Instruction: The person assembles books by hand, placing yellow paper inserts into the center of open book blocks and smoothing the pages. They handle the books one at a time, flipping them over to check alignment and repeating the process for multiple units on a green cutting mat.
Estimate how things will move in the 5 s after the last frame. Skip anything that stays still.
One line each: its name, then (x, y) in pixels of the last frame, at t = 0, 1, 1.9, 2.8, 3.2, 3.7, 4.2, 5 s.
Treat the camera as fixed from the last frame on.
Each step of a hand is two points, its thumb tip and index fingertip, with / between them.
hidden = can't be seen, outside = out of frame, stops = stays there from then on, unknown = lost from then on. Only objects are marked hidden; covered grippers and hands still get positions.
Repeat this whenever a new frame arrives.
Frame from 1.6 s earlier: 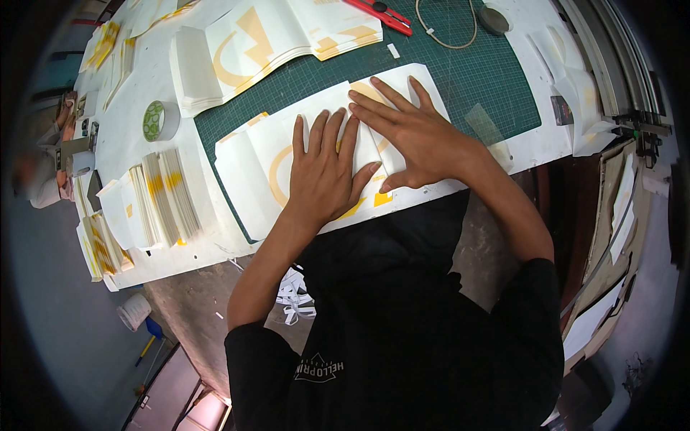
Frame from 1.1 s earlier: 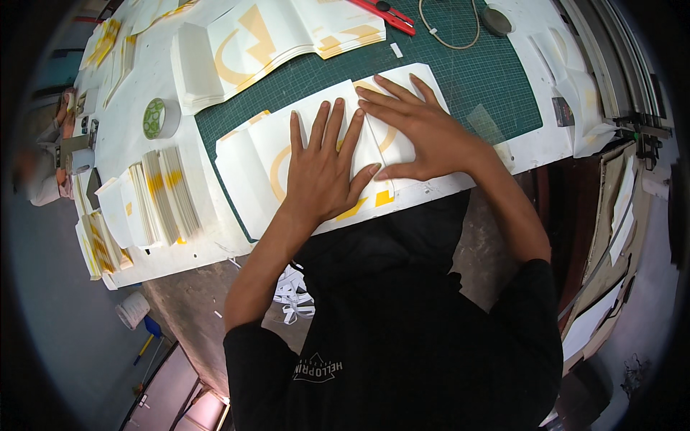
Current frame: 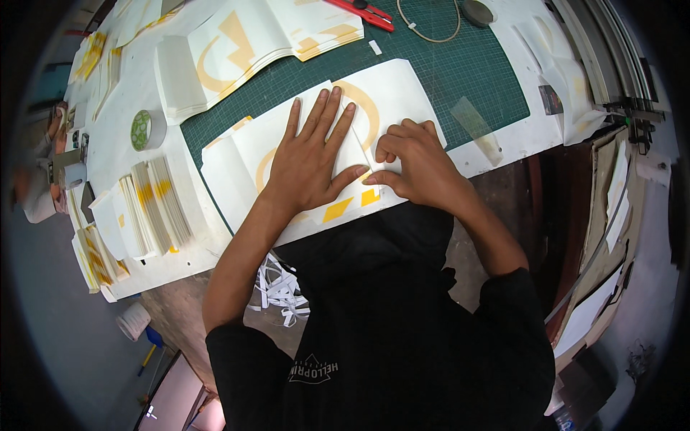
clear plastic scraper: (475, 129) (475, 129) (475, 129) (475, 129) (475, 129) (475, 129) (475, 129) (373, 139)
left hand: (366, 166)/(348, 105) (368, 166)/(349, 105) (370, 166)/(339, 101) (362, 171)/(328, 99) (372, 185)/(327, 100) (373, 188)/(326, 99) (374, 188)/(323, 99) (374, 192)/(315, 105)
right hand: (374, 183)/(384, 164) (375, 183)/(384, 160) (382, 179)/(387, 163) (379, 175)/(387, 158) (374, 167)/(385, 152) (335, 93)/(353, 78) (413, 171)/(430, 141) (379, 147)/(378, 126)

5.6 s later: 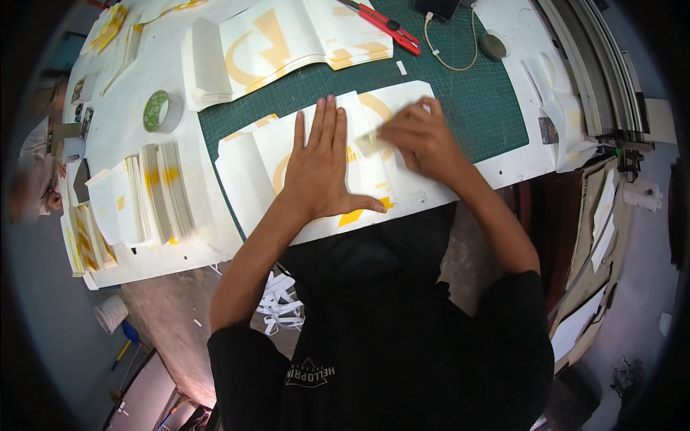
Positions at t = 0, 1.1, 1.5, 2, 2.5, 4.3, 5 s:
white paper sheet with yellow logo: (318, 170) (316, 169) (358, 144) (270, 0) (291, 33) stops
white paper sheet with yellow logo: (397, 106) (397, 106) (397, 106) (397, 106) (397, 106) (341, 148) (338, 147)
clear plastic scraper: (379, 140) (485, 153) stops
left hand: (383, 210)/(337, 110) (307, 183)/(281, 135) (368, 217)/(323, 153) (220, 74)/(208, 29) (329, 90)/(316, 50) (358, 118)/(347, 94) (356, 121)/(347, 97)
right hand: (398, 142)/(383, 136) (371, 205)/(365, 190) (425, 189)/(428, 167) (389, 17)/(391, 5) (384, 54)/(397, 43) (410, 105)/(418, 85) (433, 163)/(440, 159)

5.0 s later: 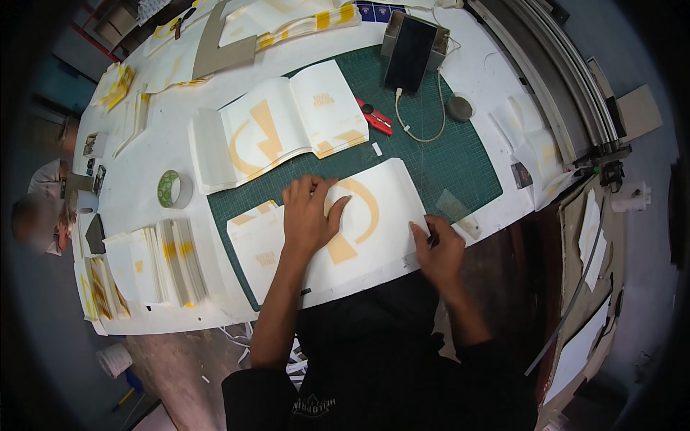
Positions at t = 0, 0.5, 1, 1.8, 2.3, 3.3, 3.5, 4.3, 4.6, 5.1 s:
white paper sheet with yellow logo: (329, 226) (322, 239) stops
right hand: (413, 230)/(420, 225) (371, 264)/(367, 246) (369, 212)/(367, 195) (358, 218)/(359, 200) (360, 216)/(362, 196) stops

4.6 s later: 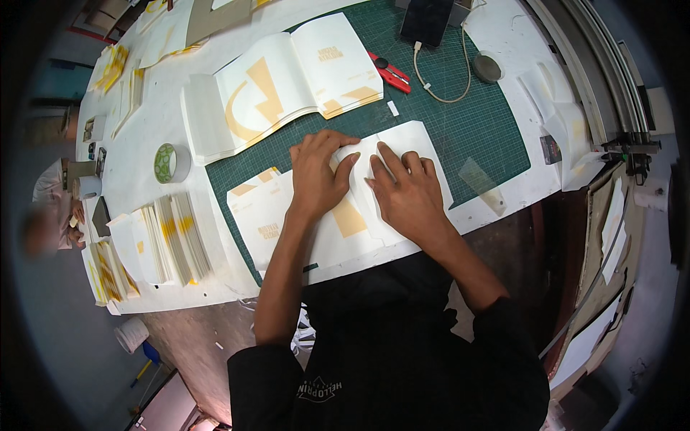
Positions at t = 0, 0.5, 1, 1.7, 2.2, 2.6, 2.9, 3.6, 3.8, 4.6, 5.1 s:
white paper sheet with yellow logo: (329, 210) (330, 208) (365, 180) (330, 208) stops
left hand: (355, 157)/(356, 144) (358, 152)/(358, 138) (392, 140)/(391, 127) (367, 147)/(365, 131) (358, 153)/(361, 138) (358, 157)/(371, 146) (358, 152)/(372, 144) (357, 151)/(372, 141) (356, 150)/(369, 140) (364, 155)/(358, 120) (365, 155)/(359, 126)
right hand: (373, 182)/(377, 160) (375, 178)/(380, 159) (398, 154)/(401, 130) (376, 180)/(382, 157) (367, 189)/(374, 164) (373, 198)/(377, 172) (382, 170)/(378, 162) (413, 228)/(412, 204) (411, 229)/(412, 207) (391, 238)/(392, 210) (389, 246)/(392, 210)

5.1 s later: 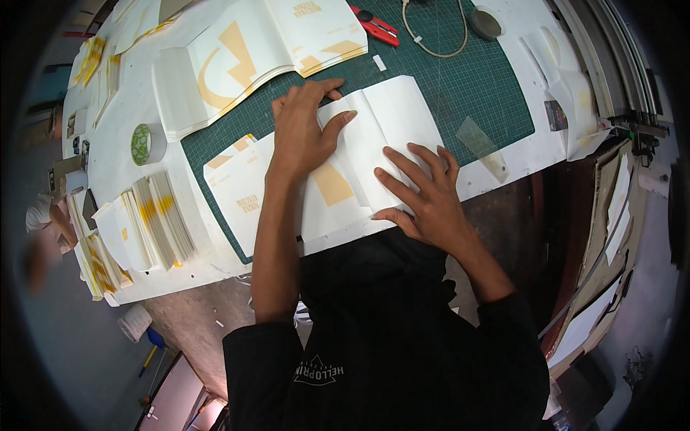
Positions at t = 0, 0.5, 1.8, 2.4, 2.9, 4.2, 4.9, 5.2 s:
clear plastic scraper: (482, 149) (482, 149) (482, 149) (482, 149) (482, 149) (482, 149) (482, 149) (453, 159)
left hand: (350, 116)/(341, 85) (349, 115)/(344, 88) (362, 173)/(354, 129) unknown
right hand: (379, 215)/(381, 175) (380, 202)/(380, 176) (369, 141)/(364, 113) (378, 141)/(363, 113) (393, 168)/(383, 132) (379, 127)/(364, 110) (399, 177)/(376, 128) (441, 180)/(456, 129)

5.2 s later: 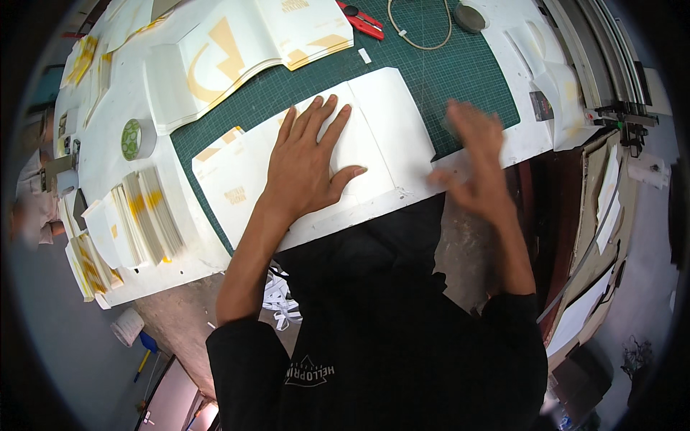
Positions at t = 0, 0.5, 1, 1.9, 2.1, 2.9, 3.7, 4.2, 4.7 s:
white paper sheet with yellow logo: (298, 171) (298, 169) (297, 169) (300, 170) (299, 170) (297, 170) (312, 160) (311, 158) (295, 160)
clear plastic scraper: (436, 147) (391, 165) (352, 75) (393, 169) (360, 92) (460, 103) (460, 103) (460, 103) hidden
left hand: (361, 168)/(346, 107) (366, 191)/(345, 108) (369, 193)/(332, 107) (366, 197)/(322, 103) unknown
right hand: (428, 169)/(442, 119) (403, 174)/(405, 150) (361, 86)/(353, 69) (415, 175)/(402, 165) (374, 104)/(362, 88) (380, 203)/(376, 168) (411, 173)/(427, 150) (413, 155)/(439, 136) (425, 157)/(435, 128)

